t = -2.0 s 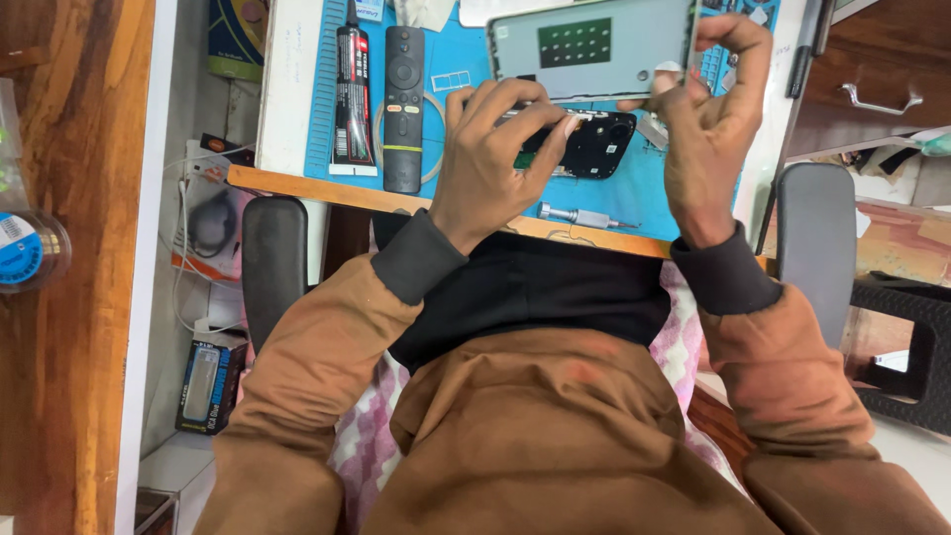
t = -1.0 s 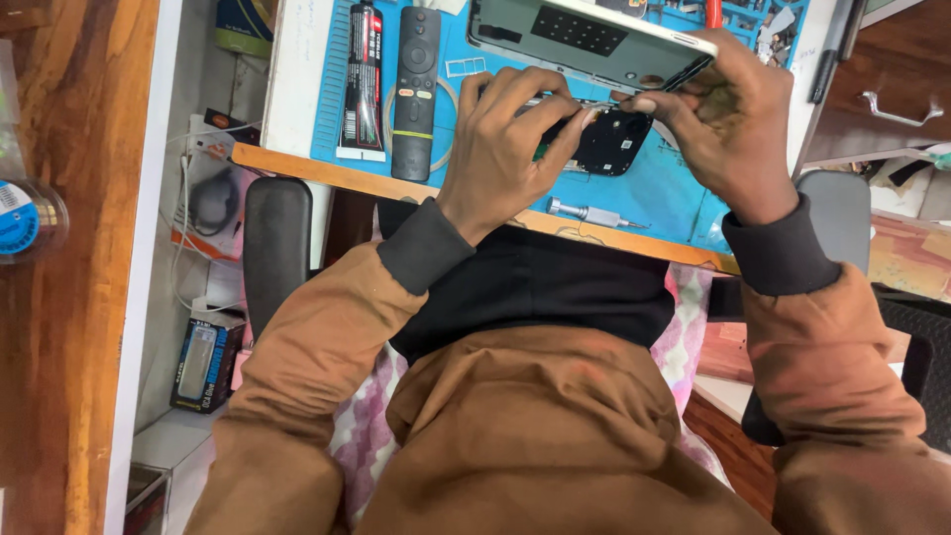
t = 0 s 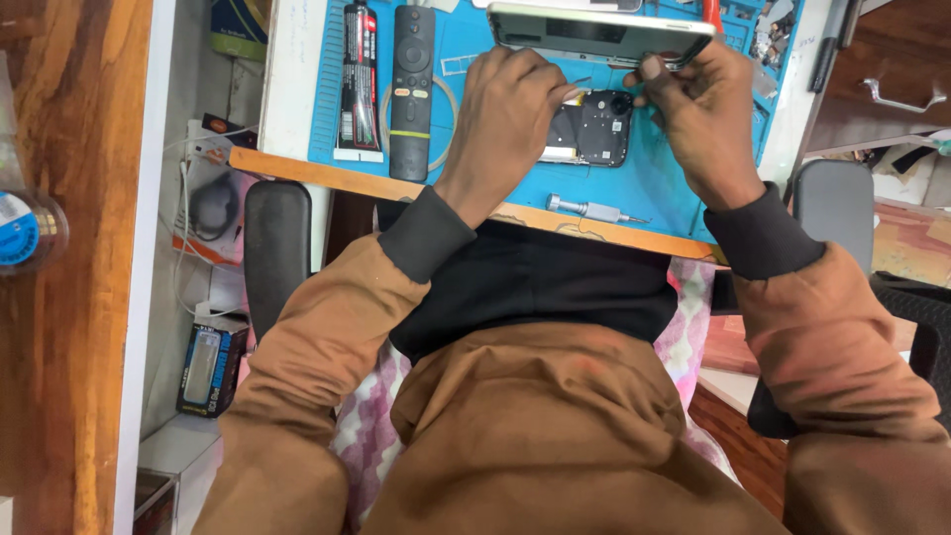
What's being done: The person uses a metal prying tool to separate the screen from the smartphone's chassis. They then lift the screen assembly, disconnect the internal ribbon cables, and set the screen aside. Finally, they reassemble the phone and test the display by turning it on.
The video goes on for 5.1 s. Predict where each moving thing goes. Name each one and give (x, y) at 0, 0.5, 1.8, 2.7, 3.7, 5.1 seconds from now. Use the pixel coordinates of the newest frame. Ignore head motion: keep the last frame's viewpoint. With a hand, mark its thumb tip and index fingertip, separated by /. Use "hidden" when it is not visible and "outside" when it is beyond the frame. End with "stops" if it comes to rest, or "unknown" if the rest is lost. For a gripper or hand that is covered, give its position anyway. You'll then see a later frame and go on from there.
gold phone back cover: (597, 34) (580, 40) (574, 55) (571, 49) (570, 41) (564, 57)
left hand: (575, 86)/(563, 84) (544, 97)/(558, 79) (562, 93)/(566, 80) (531, 100)/(551, 76) (539, 82)/(561, 66) (556, 89)/(544, 81)
right hand: (645, 62)/(642, 61) (628, 77)/(630, 67) (619, 90)/(626, 70) stops

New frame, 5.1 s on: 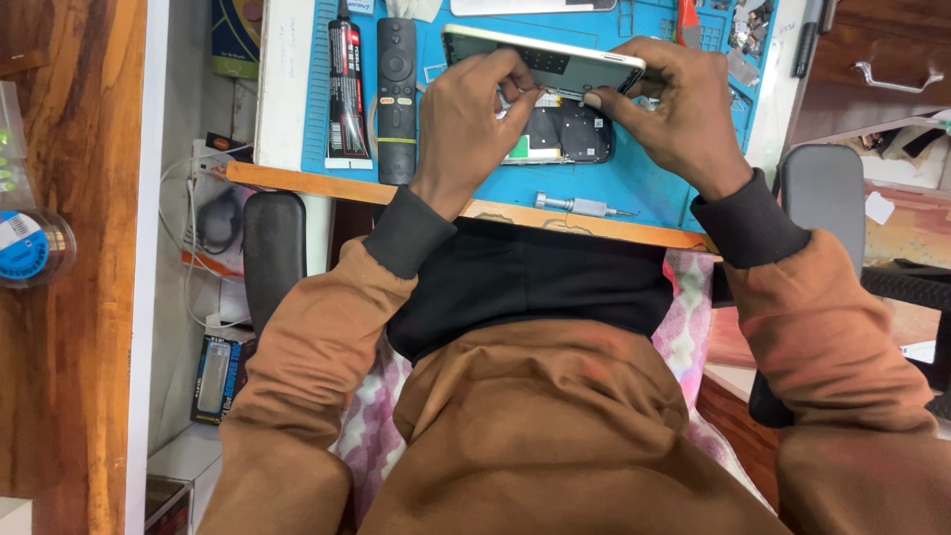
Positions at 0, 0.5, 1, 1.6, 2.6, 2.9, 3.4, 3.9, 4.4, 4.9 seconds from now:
left hand: (534, 93)/(521, 85) (544, 91)/(538, 86) (533, 103)/(541, 81) (534, 95)/(538, 81) (518, 102)/(541, 76) (513, 105)/(544, 78) (528, 99)/(535, 88) (526, 111)/(543, 88) stops

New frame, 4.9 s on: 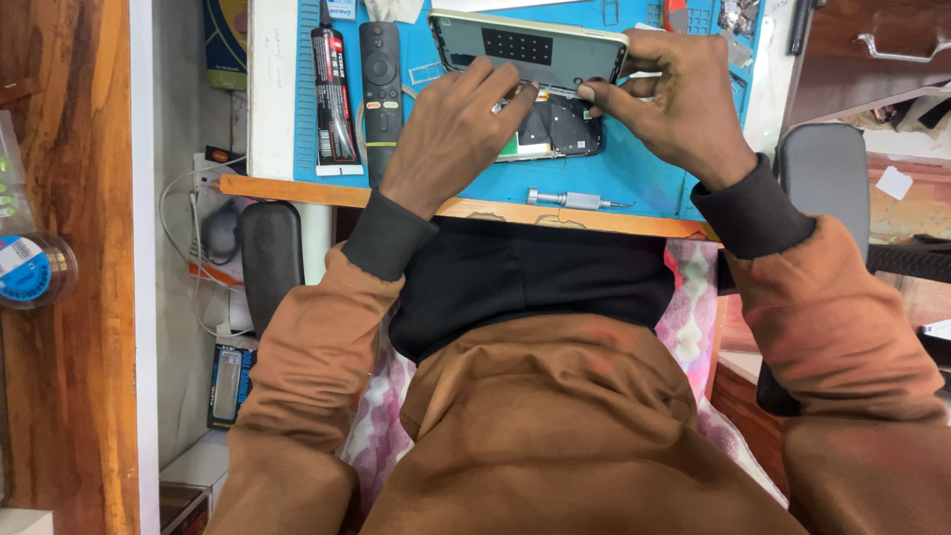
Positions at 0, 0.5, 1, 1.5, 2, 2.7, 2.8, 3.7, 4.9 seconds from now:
black smartphone body: (529, 128) (529, 128) (529, 128) (529, 128) (529, 128) (529, 128) (529, 128) (529, 128) (507, 119)
left hand: (511, 103)/(525, 84) (511, 101)/(522, 89) (508, 103)/(524, 88) (527, 106)/(527, 87) (524, 97)/(529, 83) (487, 51)/(454, 52) (473, 56)/outside (470, 71)/(475, 59) (496, 76)/(498, 52)
right hand: (575, 80)/(575, 51) (579, 82)/(582, 69) (575, 80)/(574, 63) (585, 77)/(590, 66) (582, 75)/(581, 63) (586, 73)/(591, 58) (589, 77)/(594, 59) (591, 73)/(581, 51) (587, 148)/(575, 95)

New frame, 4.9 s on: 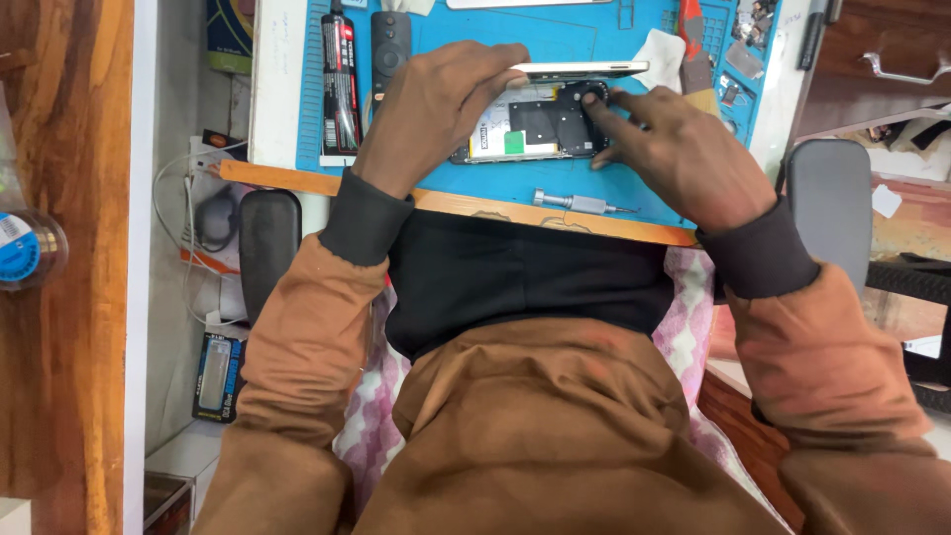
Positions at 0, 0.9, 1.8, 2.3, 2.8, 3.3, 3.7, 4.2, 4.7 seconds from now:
gold phone back cover: (550, 70) (541, 76) (537, 65) (529, 45) (375, 52) (402, 83) (564, 136) (550, 144) (568, 125)
black smartphone body: (529, 122) (526, 119) (528, 110) (530, 105) (620, 116) (642, 85) (581, 15) (507, 94) (538, 128)
left hand: (518, 78)/(521, 54) (491, 87)/(520, 48) (484, 81)/(507, 54) (468, 77)/(495, 44) (432, 106)/(455, 50) (317, 81)/(454, 96) (564, 131)/(526, 139) (476, 135)/(531, 81) (532, 161)/(492, 63)
right hand: (601, 155)/(593, 102) (553, 163)/(612, 95) (564, 137)/(590, 84) (581, 114)/(575, 102) (692, 84)/(685, 44) (643, 59)/(680, 17) (636, 94)/(596, 55) (583, 83)/(549, 77) (525, 167)/(544, 69)

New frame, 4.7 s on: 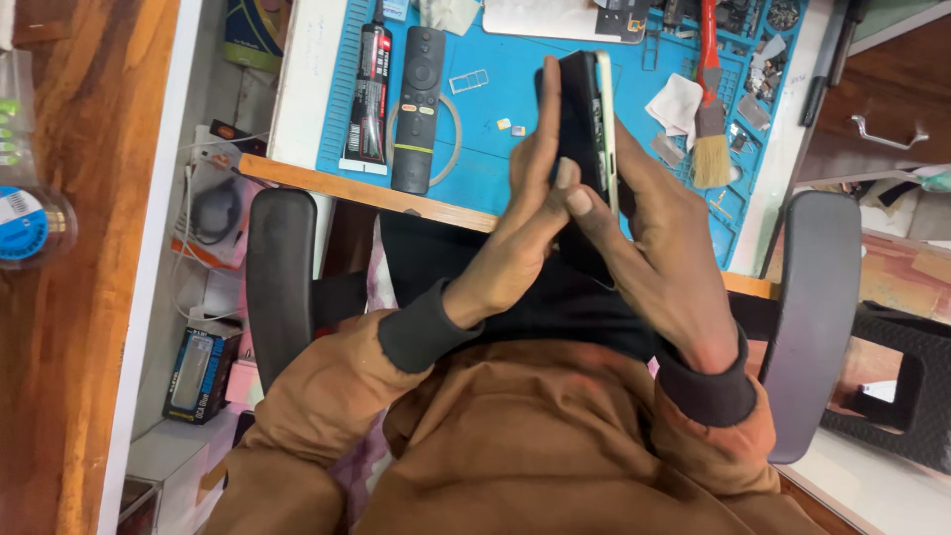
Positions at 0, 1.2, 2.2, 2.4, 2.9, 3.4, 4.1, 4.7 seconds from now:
gold phone back cover: (606, 156) (601, 274) (563, 254) (565, 250) (560, 237) (555, 232) (553, 230) (553, 224)
black smartphone body: (581, 156) (588, 207) (561, 198) (557, 191) (553, 179) (546, 177) (544, 172) (544, 167)
left hand: (571, 186)/(533, 89) (581, 280)/(680, 109) (564, 266)/(685, 114) (567, 269)/(669, 119) (553, 257)/(668, 115) (545, 251)/(657, 135) (534, 245)/(651, 146) (536, 236)/(647, 137)
right hand: (565, 191)/(591, 103) (641, 224)/(648, 205) (596, 226)/(590, 233) (596, 226)/(590, 243) (599, 207)/(587, 217) (584, 216)/(581, 219) (593, 210)/(572, 214) (594, 208)/(581, 217)

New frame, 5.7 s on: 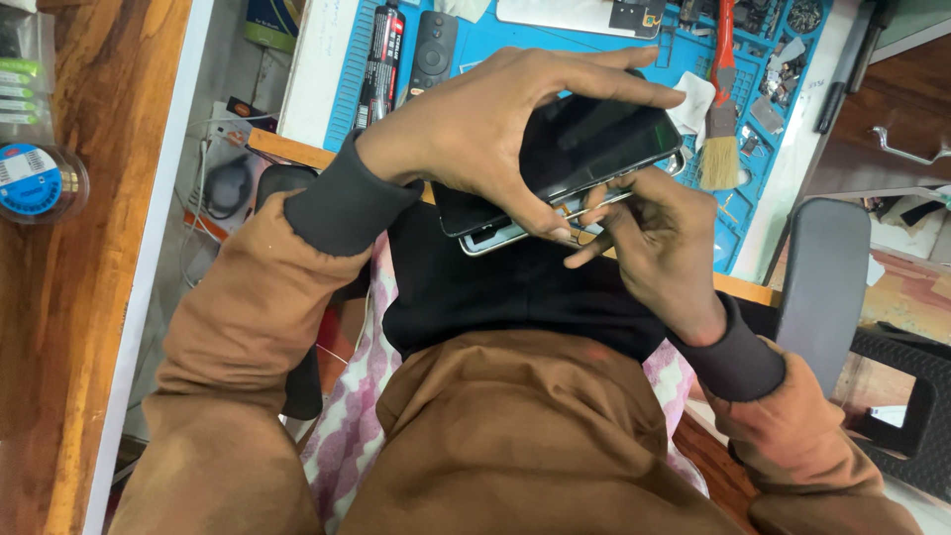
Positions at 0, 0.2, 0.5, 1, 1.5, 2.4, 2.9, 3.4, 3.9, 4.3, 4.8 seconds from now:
gold phone back cover: (572, 210) (584, 198) (609, 179) (633, 172) (644, 175) (635, 157) (628, 129) (598, 130) (637, 159) (654, 164) (632, 159)
black smartphone body: (562, 155) (566, 146) (579, 137) (591, 142) (602, 143) (607, 134) (587, 114) (565, 130) (584, 159) (595, 161) (584, 151)
left hand: (543, 228)/(660, 104) (561, 215)/(660, 76) (586, 239)/(652, 52) (620, 235)/(653, 45) (622, 236)/(678, 49) (632, 214)/(650, 49) (608, 135)/(544, 5) (566, 124)/(514, 31) (621, 158)/(557, 33) (643, 163)/(582, 48) (626, 151)/(571, 39)
right hand: (598, 199)/(590, 198) (616, 185)/(600, 183) (631, 181)/(620, 177) (629, 188)/(644, 168) (633, 190)/(691, 169) (619, 193)/(663, 103) (594, 196)/(615, 136) (606, 208)/(602, 162) (631, 195)/(620, 171) (641, 197)/(636, 179) (624, 202)/(614, 171)

